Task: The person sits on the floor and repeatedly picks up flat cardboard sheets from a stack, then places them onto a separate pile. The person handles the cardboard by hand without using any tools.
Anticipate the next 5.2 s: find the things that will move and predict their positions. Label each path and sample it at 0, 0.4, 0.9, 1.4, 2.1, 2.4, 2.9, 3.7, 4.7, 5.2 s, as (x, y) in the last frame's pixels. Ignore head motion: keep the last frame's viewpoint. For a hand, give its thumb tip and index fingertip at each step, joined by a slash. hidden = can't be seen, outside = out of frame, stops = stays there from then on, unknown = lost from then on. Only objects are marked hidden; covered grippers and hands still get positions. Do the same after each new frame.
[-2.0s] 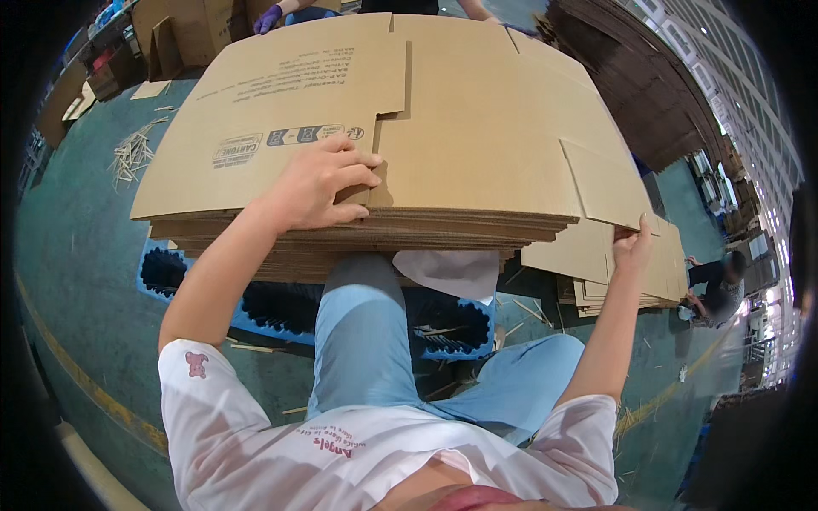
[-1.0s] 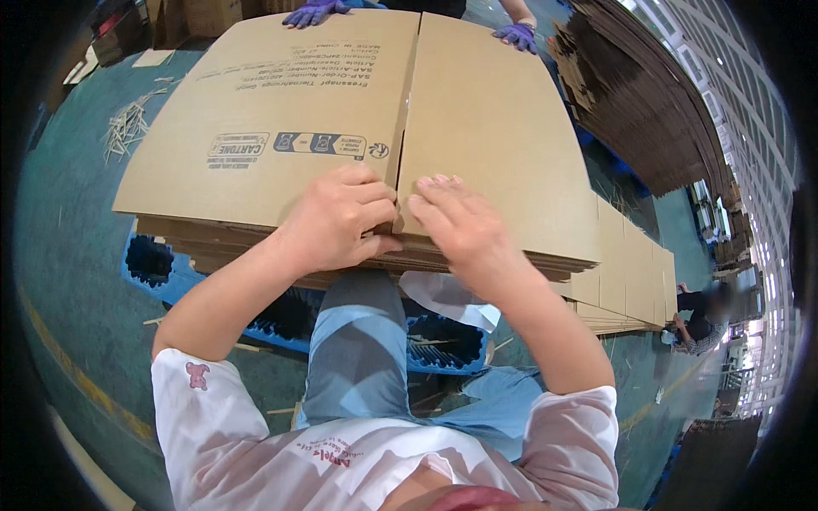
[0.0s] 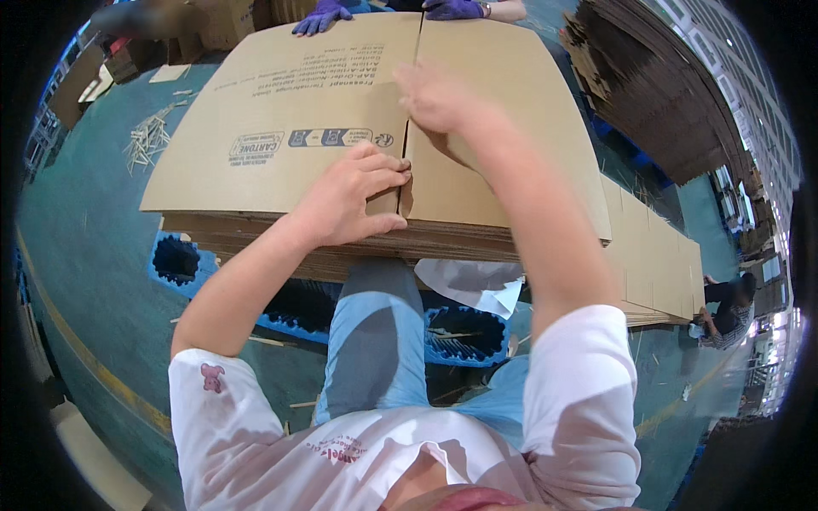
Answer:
flat printed cardboard box sheet: (643, 258) (643, 258) (627, 243) (616, 244) (588, 279) (591, 278) (701, 206) (400, 159) (415, 116) (370, 123)
left hand: (391, 222)/(403, 178) (384, 221)/(398, 177) (346, 212)/(373, 171) (343, 212)/(346, 158) (339, 200)/(367, 155) (332, 211)/(357, 165) (374, 211)/(388, 168) (381, 230)/(383, 203) (383, 214)/(391, 190) (379, 220)/(384, 197)
right hand: (403, 105)/(399, 83) (419, 151)/(410, 144) (603, 287)/(611, 280) (561, 269)/(566, 264) (594, 345)/(589, 345) (581, 334)/(578, 328) (703, 289)/(702, 273) (412, 293)/(378, 287) (653, 216)/(650, 212) (526, 212)/(495, 179)

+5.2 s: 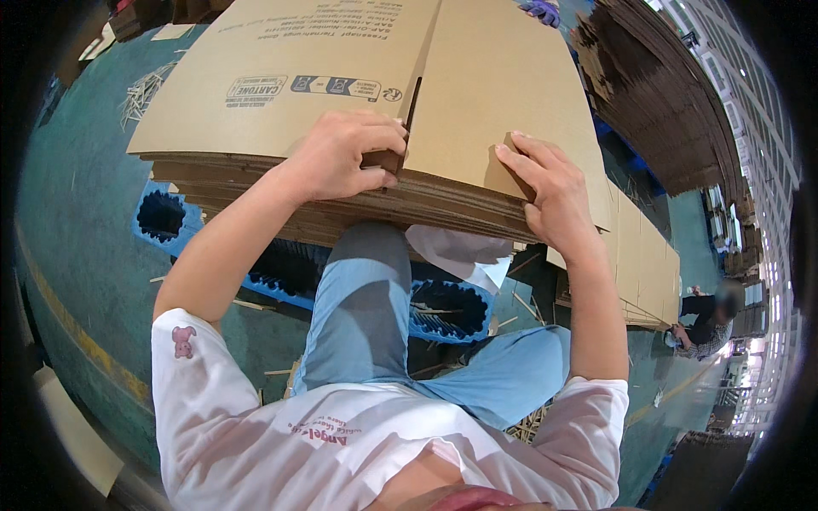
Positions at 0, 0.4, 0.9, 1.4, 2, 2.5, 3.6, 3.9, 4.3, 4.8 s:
flat printed cardboard box sheet: (383, 83) (383, 78) (438, 55) (438, 55) (438, 55) (438, 55) (438, 55) (438, 55) hidden hidden
flat printed cardboard box sheet: (639, 255) (639, 255) (639, 255) (639, 255) (630, 272) (649, 272) (671, 282) (711, 258) (580, 91) (593, 194)
left hand: (383, 177)/(392, 153) (390, 174)/(417, 124) (373, 169)/(403, 124) (354, 161)/(352, 106) (359, 157)/(356, 110) (348, 152)/(341, 96) (356, 151)/(378, 116) (356, 139)/(380, 103) (309, 231)/(324, 189) (332, 171)/(336, 150)
right hand: (532, 189)/(506, 151) (545, 200)/(506, 149) (591, 238)/(599, 208) (565, 316)/(577, 314) (574, 293)/(577, 302) (623, 268)/(617, 257) (631, 296)/(631, 289) (667, 309)/(668, 284) (157, 192)/(169, 183) (487, 258)/(457, 225)

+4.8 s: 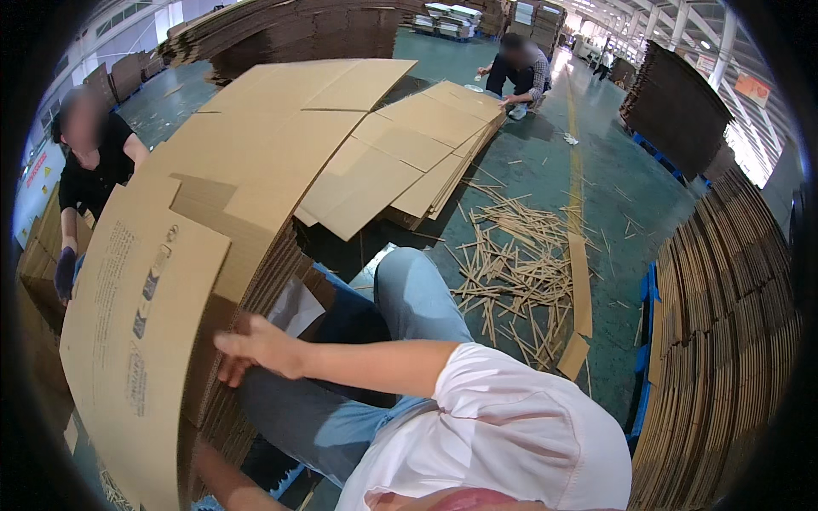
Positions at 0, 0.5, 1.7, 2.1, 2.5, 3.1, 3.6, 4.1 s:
flat printed cardboard box sheet: (211, 230) (162, 248) (155, 299) (160, 290) stops
flat printed cardboard box sheet: (403, 147) (403, 147) (403, 147) (403, 147) (403, 147) (381, 161) (408, 128) (424, 166)
left hand: (187, 387)/(176, 376) (184, 419)/(162, 398) (181, 353)/(168, 350) (175, 349)/(151, 326) (159, 362)/(147, 335) (143, 361)/(130, 333) (152, 364)/(123, 342) (349, 214)/(353, 223)
right hand: (217, 338)/(210, 339) (281, 251)/(278, 255) (220, 264)/(195, 272) (217, 271)/(191, 277) (274, 217)/(259, 210) (376, 224)/(375, 213) (397, 163)/(402, 156) (544, 97)/(533, 103)

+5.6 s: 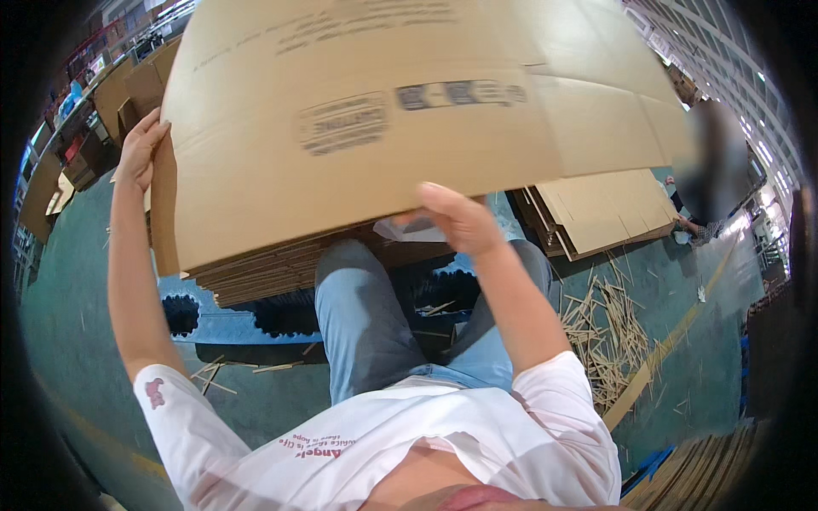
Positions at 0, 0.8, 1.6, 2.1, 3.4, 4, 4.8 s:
flat printed cardboard box sheet: (409, 102) (366, 96) (325, 108) (326, 125) (319, 125) (327, 115) (295, 97)
flat printed cardboard box sheet: (603, 204) (603, 204) (603, 204) (603, 204) (603, 204) (603, 204) (576, 182)
left hand: (164, 129)/(165, 110) (348, 149)/(351, 131) (355, 155)/(350, 139) (292, 171)/(303, 117) (345, 162)/(347, 122) (314, 155)/(325, 128) (307, 148)/(292, 126)
right hand: (425, 192)/(406, 173) (584, 119)/(567, 118) (459, 124)/(426, 104) (463, 54)/(467, 59) (455, 66)/(469, 71) (492, 101)/(481, 102) (528, 228)/(532, 224)

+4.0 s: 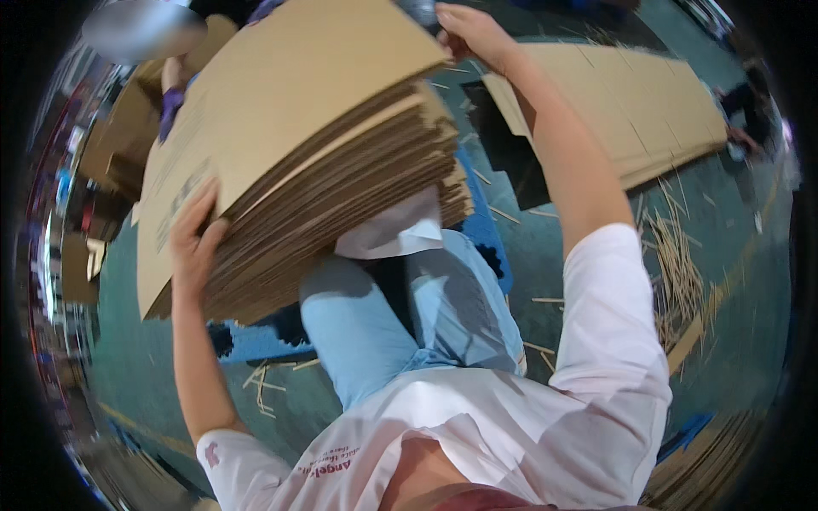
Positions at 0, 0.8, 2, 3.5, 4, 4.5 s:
flat printed cardboard box sheet: (268, 109) (228, 105) (228, 105) (228, 105) hidden hidden
flat printed cardboard box sheet: (620, 109) (610, 102) (591, 215) (524, 132) (153, 153) (104, 261)
left hand: (219, 223)/(216, 187) (206, 224)/(192, 195) (532, 351)/(515, 281) (352, 412)/(347, 317) (104, 306)/(91, 288) (229, 244)/(215, 193)
right hand: (449, 27)/(438, 30) (556, 166)/(561, 159) (654, 255)/(648, 253) (632, 276)/(620, 248) (196, 266)/(193, 259) (338, 222)/(338, 210)

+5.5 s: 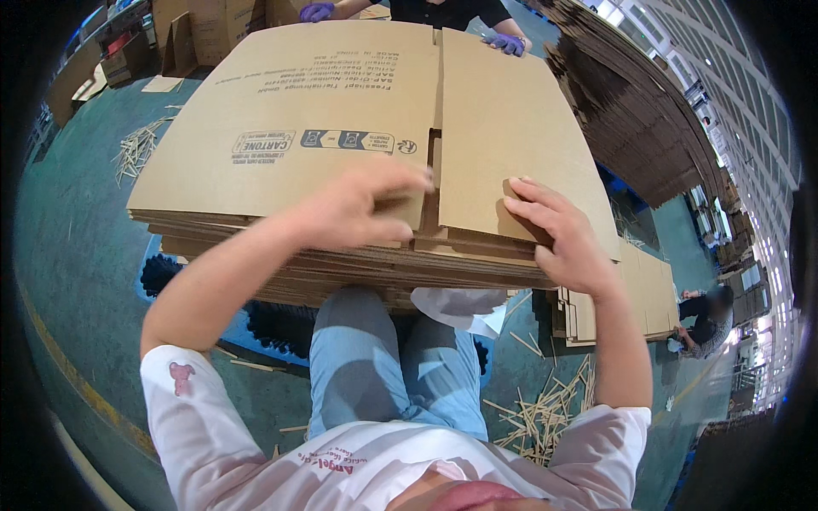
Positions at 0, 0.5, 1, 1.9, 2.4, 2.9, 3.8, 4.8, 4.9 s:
flat printed cardboard box sheet: (390, 134) (398, 131) (401, 149) (407, 151) (403, 140) (409, 137) (535, 172) stops
flat printed cardboard box sheet: (643, 291) (643, 291) (643, 291) (643, 291) (643, 291) (643, 291) (643, 291) (655, 303) (675, 327)
left hand: (396, 217)/(411, 179) (199, 101)/(191, 115) (171, 99)/(168, 112) (212, 98)/(201, 98) (421, 250)/(441, 188) (425, 258)/(443, 206) (376, 225)/(402, 175) (396, 225)/(382, 159) (413, 224)/(410, 165)
right hand: (537, 243)/(517, 205) (578, 143)/(583, 146) (573, 151)/(573, 150) (563, 141)/(568, 150) (558, 142)/(567, 153) (554, 155)/(577, 158) (546, 329)/(558, 325) (604, 313)/(614, 309) (635, 324)/(642, 328)

